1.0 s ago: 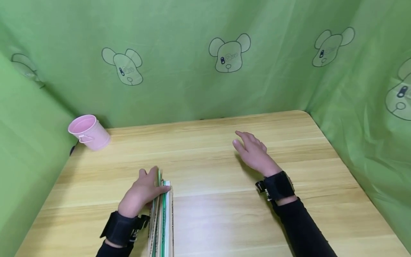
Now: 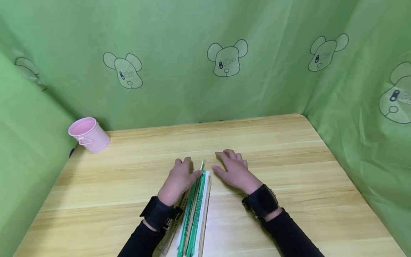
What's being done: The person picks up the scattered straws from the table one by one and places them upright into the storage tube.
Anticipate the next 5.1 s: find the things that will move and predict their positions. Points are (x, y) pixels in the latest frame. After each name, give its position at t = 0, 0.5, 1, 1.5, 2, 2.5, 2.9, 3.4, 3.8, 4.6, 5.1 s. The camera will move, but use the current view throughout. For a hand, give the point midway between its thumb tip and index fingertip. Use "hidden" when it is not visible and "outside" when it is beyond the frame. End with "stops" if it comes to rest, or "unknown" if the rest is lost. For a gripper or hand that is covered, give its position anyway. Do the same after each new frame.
small pink bucket: (90, 136) (90, 136) (90, 136) (90, 136) (90, 136) (90, 136) (90, 136) (90, 134) (93, 134) (161, 130) (180, 134)
bundle of wrapped straws: (192, 214) (192, 214) (214, 210) (221, 208) (220, 208) (220, 207) (222, 206) (224, 207) (225, 207) (223, 207) (220, 207)
left hand: (196, 165) (190, 180) (203, 176) (210, 169) (203, 163) (153, 152) (103, 144) (87, 132) (90, 130) (160, 127) (177, 131)
right hand: (216, 159) (206, 170) (209, 164) (208, 169) (209, 171) (209, 170) (211, 169) (213, 170) (213, 170) (214, 165) (216, 163)

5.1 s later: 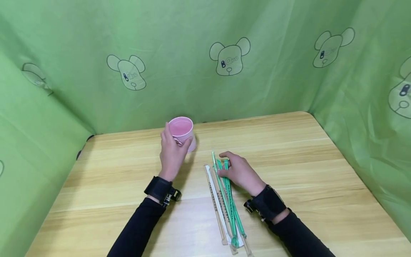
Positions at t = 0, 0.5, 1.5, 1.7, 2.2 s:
small pink bucket: (183, 133) (195, 135) (202, 136) stops
green wrapped straw: (231, 196) (221, 196) (231, 182) (232, 178) (232, 165)
left hand: (181, 131) (193, 132) (202, 134) (201, 134) (198, 136)
right hand: (220, 163) (219, 158) (219, 144) (221, 141) (229, 126)

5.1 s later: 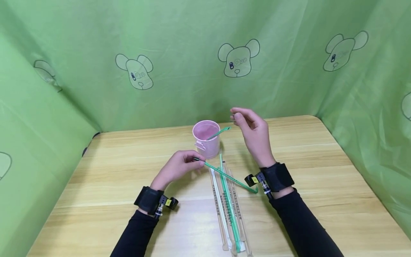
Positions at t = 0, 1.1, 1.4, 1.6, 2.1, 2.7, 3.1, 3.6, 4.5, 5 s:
green wrapped straw: (227, 176) (196, 141) (184, 128) (182, 127) (193, 135) stops
light green wrapped straw: (227, 196) (227, 196) (227, 196) (227, 196) (227, 196) (227, 195) (228, 194) (230, 187) (231, 159) (237, 131)
left hand: (206, 163) (180, 128) (165, 120) (167, 121) (190, 132) (188, 140) (197, 156) (212, 165) (215, 170) (214, 162)
right hand: (236, 113) (242, 123) (241, 126) (238, 129) (229, 146) (220, 158) (222, 157) (225, 151) (232, 133) (251, 120)

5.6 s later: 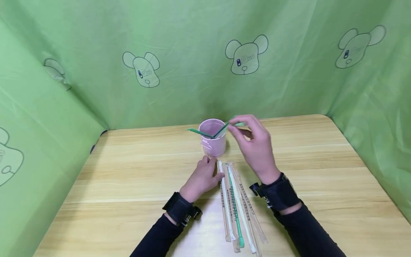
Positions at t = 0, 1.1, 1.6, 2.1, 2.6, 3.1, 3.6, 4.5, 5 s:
brown paper-wrapped straw: (223, 203) (215, 204) (211, 201) (216, 167) (207, 145) (186, 129) (198, 128) (205, 136) hidden
brown paper-wrapped straw: (250, 205) (250, 205) (250, 205) (250, 205) (250, 205) (250, 205) (250, 205) (252, 201) (249, 174)
left hand: (221, 165) (222, 170) (219, 174) (213, 172) (210, 146) (186, 129) (194, 127) (204, 143) (216, 160)
right hand: (232, 126) (225, 130) (228, 128) (231, 128) (238, 135) (234, 147) (234, 152) (235, 160) (243, 138)

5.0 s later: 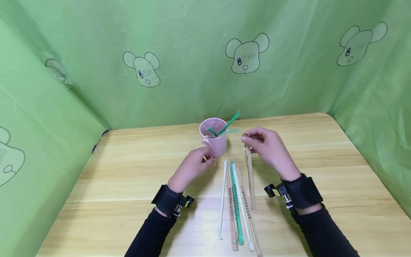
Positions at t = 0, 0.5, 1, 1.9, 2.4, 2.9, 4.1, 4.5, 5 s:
brown paper-wrapped straw: (250, 173) (247, 142) (244, 116) (233, 127) (229, 130) hidden hidden hidden hidden
white wrapped straw: (223, 200) (223, 200) (222, 200) (211, 192) (207, 182) (195, 159) (202, 135) (190, 127) (216, 136)
left hand: (217, 160) (226, 173) (228, 177) (226, 175) (220, 170) (200, 142) (201, 133) (190, 129) (212, 137)
right hand: (244, 138) (256, 118) (262, 108) (230, 123) (230, 127) (237, 131) (235, 141) stops

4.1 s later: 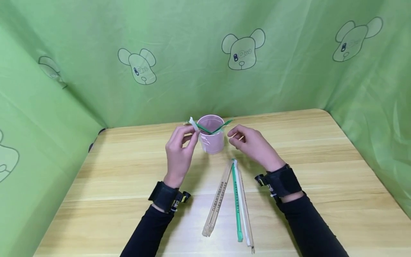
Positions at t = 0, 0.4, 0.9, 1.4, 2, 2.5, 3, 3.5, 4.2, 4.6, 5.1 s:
white wrapped straw: (198, 132) (185, 124) (212, 133) (217, 131) (217, 131) (217, 131) (217, 131) (217, 131) hidden hidden hidden
white wrapped straw: (242, 203) (242, 203) (242, 203) (242, 203) (242, 201) (242, 178) (247, 165) (242, 151) (246, 117) (227, 123) (222, 127)
brown paper-wrapped straw: (216, 201) (216, 201) (216, 201) (216, 201) (216, 201) (216, 201) (216, 201) (216, 201) (215, 201) (207, 190) (218, 169)
left hand: (198, 130) (185, 126) (209, 134) (207, 143) (212, 155) (213, 158) (212, 159) (218, 165) (225, 172) (221, 171) (216, 176)
right hand: (231, 138) (231, 137) (230, 140) (231, 158) (231, 160) (236, 139) (234, 132) (236, 121) (268, 103) (239, 116) (225, 126)

